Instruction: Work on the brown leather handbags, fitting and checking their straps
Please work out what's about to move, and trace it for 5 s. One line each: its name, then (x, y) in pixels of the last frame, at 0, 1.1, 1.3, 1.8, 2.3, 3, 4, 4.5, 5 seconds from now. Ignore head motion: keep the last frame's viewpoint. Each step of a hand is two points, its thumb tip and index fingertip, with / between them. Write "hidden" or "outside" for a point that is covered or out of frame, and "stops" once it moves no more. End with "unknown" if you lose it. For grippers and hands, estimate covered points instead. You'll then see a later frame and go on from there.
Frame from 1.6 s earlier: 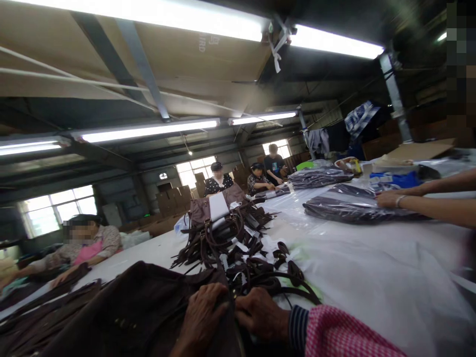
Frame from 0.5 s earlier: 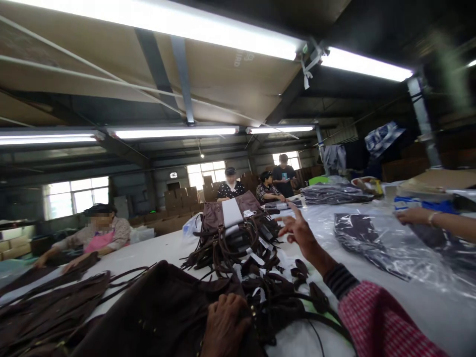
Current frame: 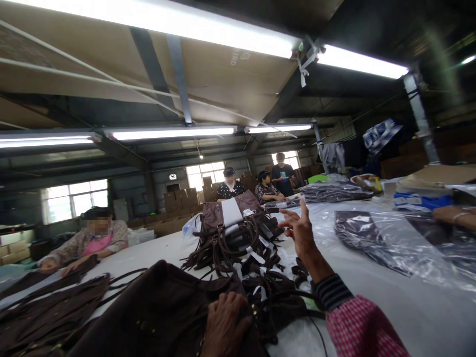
brown leather handbag with brass buckles: (170, 319) (165, 314) (164, 321) outside outside outside outside outside outside
left hand: (246, 317)/(249, 311) (247, 316)/(250, 312) (248, 316)/(251, 311) (253, 317)/(251, 311) (256, 317)/(253, 310) outside outside outside outside
right hand: (285, 214)/(301, 199) (295, 209)/(302, 198) (279, 216)/(276, 212) (232, 274)/(229, 280) outside outside (266, 343)/(266, 340) outside/(268, 330) (276, 327)/(269, 335)

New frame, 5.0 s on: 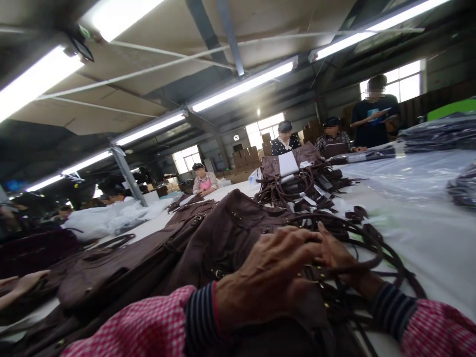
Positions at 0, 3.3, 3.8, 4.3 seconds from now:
brown leather handbag with brass buckles: (227, 260) (241, 273) (241, 266) (236, 250)
left hand: (302, 280)/(311, 249) (248, 204)/(248, 198) (271, 227)/(287, 225) (248, 210)/(243, 212)

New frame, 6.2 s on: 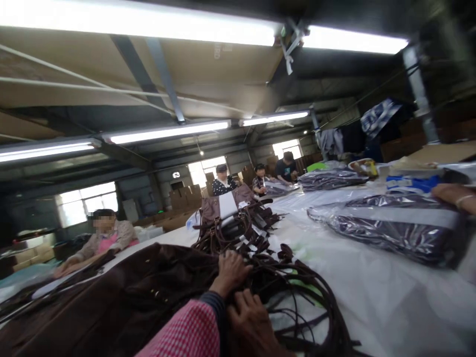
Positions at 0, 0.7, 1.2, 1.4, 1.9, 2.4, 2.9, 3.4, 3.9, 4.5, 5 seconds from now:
brown leather handbag with brass buckles: (152, 307) (159, 320) (153, 333) (146, 340) (156, 346) (159, 338) outside outside (148, 351) (162, 311) (167, 304)
left hand: (251, 264)/(245, 265) (242, 262)/(239, 259) (239, 250)/(238, 252) (241, 247)/(239, 255) (232, 242)/(228, 257) (240, 257)/(236, 241) (244, 288)/(259, 278) (249, 323)/(258, 327) (251, 262)/(247, 257) (237, 233)/(240, 244) (227, 232)/(233, 243)
right hand: (229, 324)/(230, 315) (253, 285)/(250, 286) (246, 269)/(244, 272) (244, 267)/(242, 270) (262, 311)/(264, 324) (268, 347)/outside (270, 340)/(266, 350) outside outside (248, 249)/(244, 236) (236, 241)/(234, 244)

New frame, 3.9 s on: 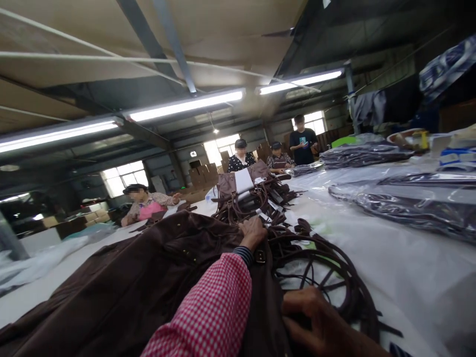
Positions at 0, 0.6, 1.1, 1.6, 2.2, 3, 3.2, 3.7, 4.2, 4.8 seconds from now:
brown leather handbag with brass buckles: (178, 290) (188, 263) (191, 258) (191, 255) (197, 256) (197, 255) (198, 254) (197, 256) (194, 249) (190, 246)
left hand: (264, 231)/(261, 226) (251, 204)/(254, 214) (242, 203)/(247, 213) (240, 205)/(245, 215) (241, 207)/(247, 216) (253, 211)/(255, 214) (248, 209)/(250, 212) (241, 213)/(243, 218) (250, 204)/(248, 198) (235, 271)/(256, 272)
right hand: (285, 322)/(294, 334) (262, 219)/(258, 207) (250, 211)/(249, 214) (254, 223)/(253, 223) (260, 221)/(256, 224) (264, 221)/(264, 224) (259, 214)/(259, 217) (277, 260)/(279, 265) (274, 279)/(277, 284) (275, 277)/(276, 281)

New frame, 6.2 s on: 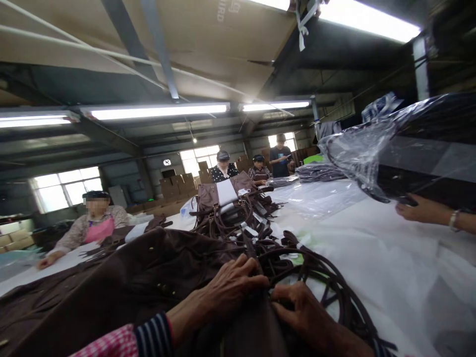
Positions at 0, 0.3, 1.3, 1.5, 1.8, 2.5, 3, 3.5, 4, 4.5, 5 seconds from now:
brown leather handbag with brass buckles: (167, 302) (168, 303) (164, 332) (175, 318) (176, 318) outside (145, 335) (153, 351) outside (150, 352) (140, 344)
left hand: (256, 293)/(268, 289) (263, 305)/(269, 300) (269, 317)/(266, 322) (258, 298)/(257, 309) (258, 297)/(257, 314) (215, 347)/(210, 352) (208, 328)/(227, 314) (210, 301)/(200, 317) (202, 325)/(205, 338) (187, 342)/(202, 339) (222, 301)/(203, 327)
right hand: (272, 308)/(270, 318) (274, 311)/(273, 319) (267, 268)/(267, 266) (274, 266)/(270, 265) (277, 312)/(262, 315) (274, 319)/(265, 336) (221, 318)/(235, 329) outside (239, 312)/(231, 302) (229, 295)/(228, 296) unknown

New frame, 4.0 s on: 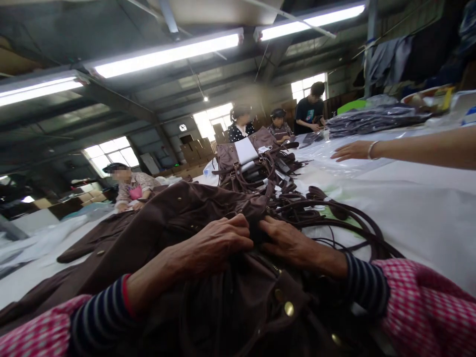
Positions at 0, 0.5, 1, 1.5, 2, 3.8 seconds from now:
brown leather handbag with brass buckles: (201, 278) (196, 266) (187, 260) (186, 249) (191, 250) (202, 248)
left hand: (234, 252)/(238, 261) (224, 262)/(236, 261) (251, 237)/(235, 253) (244, 251)/(249, 253) (248, 246)/(250, 251) unknown
right hand: (265, 246)/(257, 238) (254, 234)/(252, 235) unknown

